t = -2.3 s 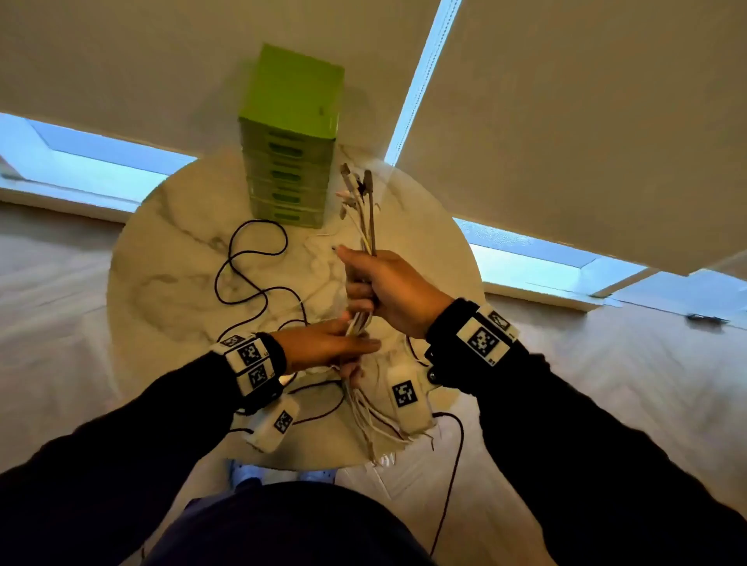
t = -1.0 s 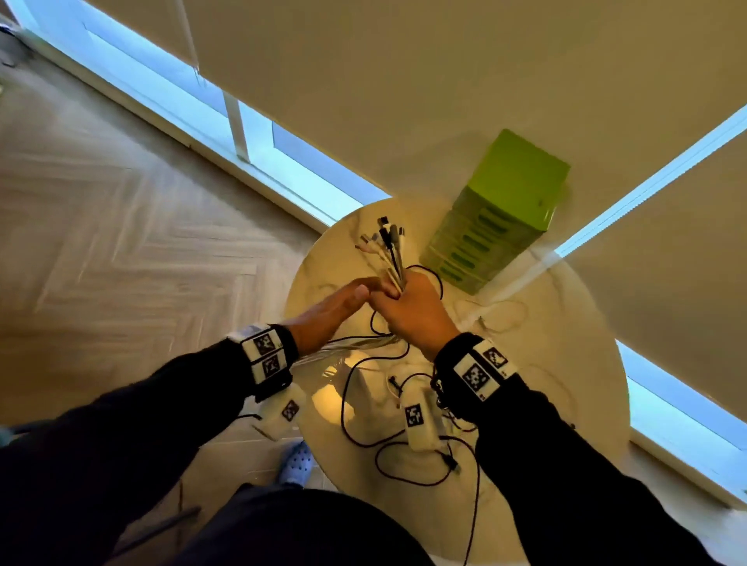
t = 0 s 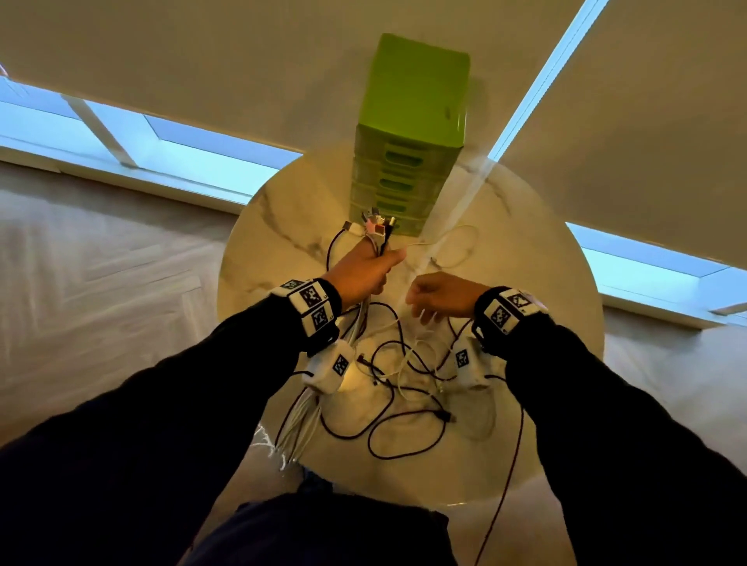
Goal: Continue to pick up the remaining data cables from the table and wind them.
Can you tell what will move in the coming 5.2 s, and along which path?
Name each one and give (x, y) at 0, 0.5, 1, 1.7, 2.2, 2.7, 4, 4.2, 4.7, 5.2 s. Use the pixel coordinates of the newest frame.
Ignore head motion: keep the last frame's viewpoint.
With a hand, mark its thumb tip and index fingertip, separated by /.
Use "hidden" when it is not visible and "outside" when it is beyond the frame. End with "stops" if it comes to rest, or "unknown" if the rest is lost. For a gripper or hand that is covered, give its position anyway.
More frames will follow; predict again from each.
bundle of data cables: (358, 317) (371, 321) (383, 323) (372, 362) (331, 300) (360, 340) (346, 338) (344, 339) (294, 319) (412, 363)
white data cable: (414, 338) (413, 307) (425, 252) (410, 346) (391, 333) (406, 324) (387, 305) (385, 322) (408, 289) (488, 285)
left hand: (403, 251)/(385, 261) (409, 263)/(397, 269) (399, 256)/(387, 264) (393, 269)/(404, 287) (321, 195)/(321, 219) (399, 260)/(400, 279) (371, 240)/(379, 270) (383, 247)/(376, 272) (290, 208)/(284, 226) (459, 261)/(445, 280)
right hand: (411, 299)/(410, 306) (452, 269)/(450, 265) (438, 242)/(434, 241) (402, 297)/(409, 294) (419, 359)/(415, 375) (401, 260)/(392, 284) (392, 251)/(388, 274) (375, 278)/(365, 279) (434, 303)/(442, 320) (499, 303)/(502, 316)

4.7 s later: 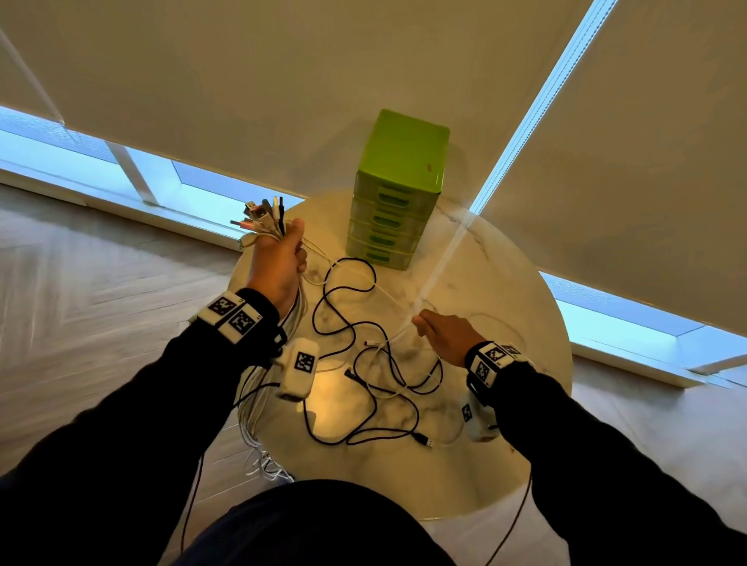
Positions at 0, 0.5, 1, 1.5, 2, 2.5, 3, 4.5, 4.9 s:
bundle of data cables: (293, 315) (389, 353) (495, 412) (514, 417) (491, 400) (503, 400) (550, 417) (461, 405) (423, 401)
white data cable: (391, 299) (456, 295) (572, 394) (588, 456) (559, 462) (541, 435) (557, 496) hidden hidden
black data cable: (372, 408) (372, 408) (372, 408) (372, 408) (372, 408) (372, 408) (372, 408) (372, 408) (452, 423)
left hand: (299, 225)/(294, 236) (431, 271)/(419, 283) (566, 342)/(559, 352) (569, 347)/(571, 365) (544, 331)/(542, 346) (555, 330)/(557, 348) (584, 332)/(575, 352) (494, 326)/(478, 337) (444, 321)/(428, 330)
right hand: (414, 317)/(422, 335) (469, 318)/(472, 330) (554, 433)/(560, 423) (626, 503)/(630, 508) (554, 407)/(559, 433) (557, 504)/(565, 473) (511, 439)/(530, 462) (453, 427)/(450, 408) (463, 405)/(465, 396)

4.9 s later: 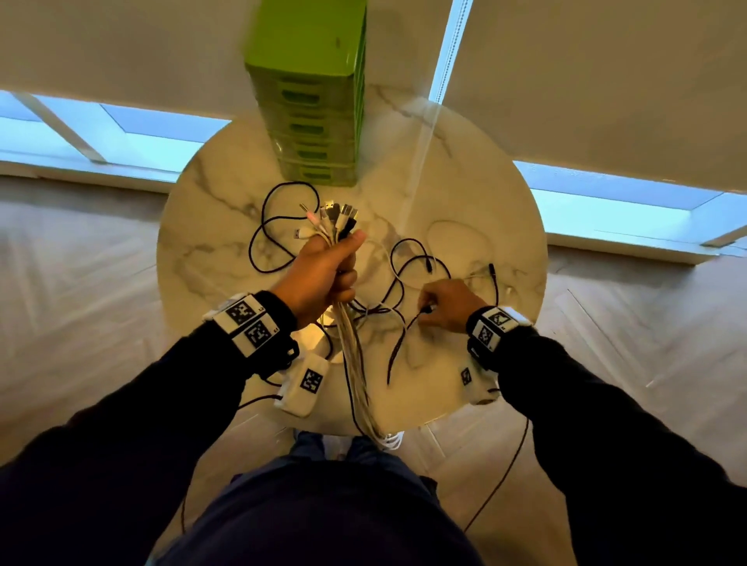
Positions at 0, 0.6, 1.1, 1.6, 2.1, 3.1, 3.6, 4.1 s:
bundle of data cables: (345, 327) (345, 308) (332, 301) (338, 293) (326, 294) (308, 285) (255, 255) (297, 292)
black data cable: (400, 341) (319, 348) (248, 344) (182, 302) (151, 246) (181, 286) (161, 256) (145, 155)
left hand: (361, 235)/(341, 249) (363, 219)/(353, 224) (338, 228)/(327, 229) (349, 196)/(352, 217) (307, 196)/(325, 218) (293, 185)/(310, 212) (201, 144)/(213, 171) (298, 178)/(320, 205)
right hand: (420, 321)/(422, 311) (361, 262)/(378, 234) (360, 256)/(360, 284) (353, 229)/(346, 249) (350, 273)/(354, 301) (306, 218)/(302, 233) (373, 276)/(383, 295) (333, 196)/(342, 214)

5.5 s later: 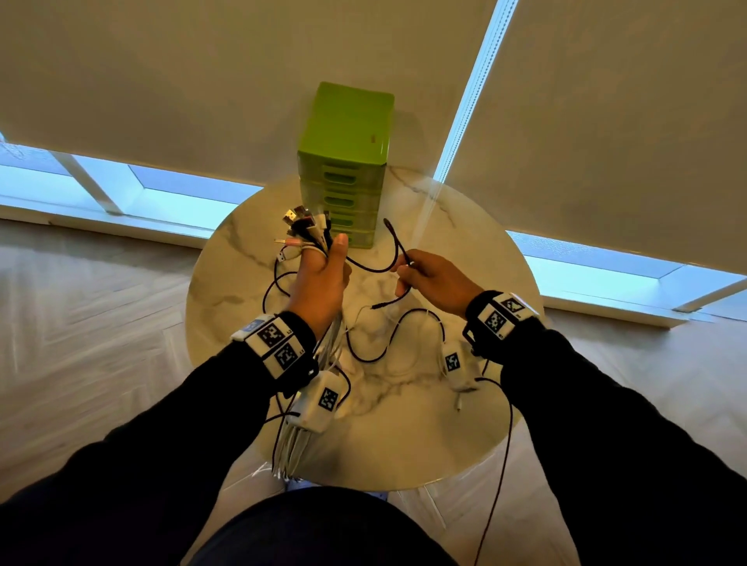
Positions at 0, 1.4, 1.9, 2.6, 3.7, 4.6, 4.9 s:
bundle of data cables: (330, 338) (495, 380) (470, 365) (499, 373) (478, 337) (413, 341) (438, 359)
black data cable: (392, 259) (519, 447) (536, 329) (465, 440) hidden (452, 399) (480, 410)
left hand: (339, 237)/(336, 257) (523, 298)/(518, 317) (498, 284)/(496, 306) (559, 303)/(540, 329) (502, 231)/(494, 246) (428, 243)/(413, 262) (456, 269)/(442, 289)
right hand: (400, 267)/(394, 273) (490, 400)/(489, 358) (551, 350)/(546, 356) (456, 391)/(447, 385) (455, 428)/(466, 397) (437, 424)/(454, 433) (499, 390)/(498, 379)

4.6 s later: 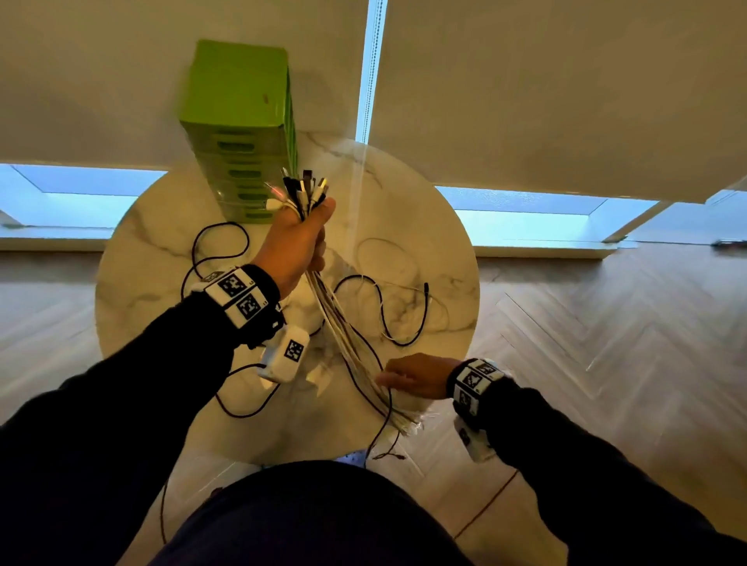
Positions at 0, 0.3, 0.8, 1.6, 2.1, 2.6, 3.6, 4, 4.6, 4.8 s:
bundle of data cables: (329, 306) (357, 320) (361, 332) (359, 345) (355, 338) (349, 335) (308, 306) (315, 313) (318, 284) (300, 282)
black data cable: (376, 356) (404, 361) (409, 369) (407, 377) (398, 371) (349, 400) (363, 376) (358, 371) (365, 368) (347, 361)
white data cable: (394, 245) (394, 245) (394, 245) (401, 237) (390, 230) (363, 233) (342, 292) (327, 213) (330, 260) (326, 260)
left hand: (329, 202)/(315, 224) (363, 226)/(350, 248) (360, 247)/(348, 270) (364, 262)/(349, 284) (357, 251)/(358, 274) (365, 244)/(364, 271) (266, 208)/(285, 234) (306, 220)/(312, 248) (283, 203)/(297, 223) (262, 185)/(277, 211)
right hand: (376, 383)/(395, 389) (437, 340)/(437, 331) (425, 326)/(413, 304) (419, 314)/(410, 313) (362, 285)/(364, 293) (359, 264)/(352, 280) (394, 317)/(394, 328) (356, 218)/(367, 242) (342, 283)/(363, 312) (362, 286)/(381, 308)

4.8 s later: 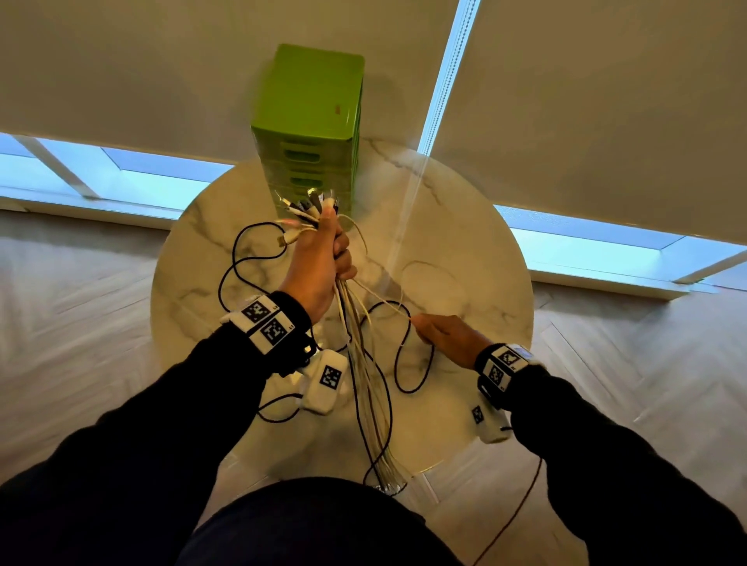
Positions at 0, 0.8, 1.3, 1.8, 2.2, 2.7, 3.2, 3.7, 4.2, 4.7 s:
bundle of data cables: (350, 310) (364, 325) (336, 308) (335, 326) (374, 344) (448, 381) (456, 393) (463, 394) (440, 373) (451, 379)
black data cable: (389, 403) (402, 405) (384, 390) (375, 401) (399, 420) (455, 461) (458, 472) (471, 476) (453, 463) (457, 471)
white data cable: (385, 301) (371, 277) (365, 282) (354, 247) (404, 284) (532, 435) (587, 391) (552, 389) (534, 389) (510, 445)
left hand: (326, 205)/(337, 235) (364, 242)/(367, 263) (313, 223)/(314, 234) (339, 231)/(337, 259) (400, 248)/(399, 276) (488, 308)/(493, 326) (508, 306)/(506, 329) (505, 317)/(499, 337) (465, 290)/(461, 313) (490, 301)/(483, 323)
right hand: (410, 316)/(427, 341) (373, 258)/(374, 267) (402, 307)/(411, 330) (364, 231)/(365, 258) (409, 276)/(408, 288) (517, 425)/(508, 389) (552, 384)/(539, 397) (478, 416)/(481, 364) (523, 366)/(521, 383) (477, 444)/(499, 363)

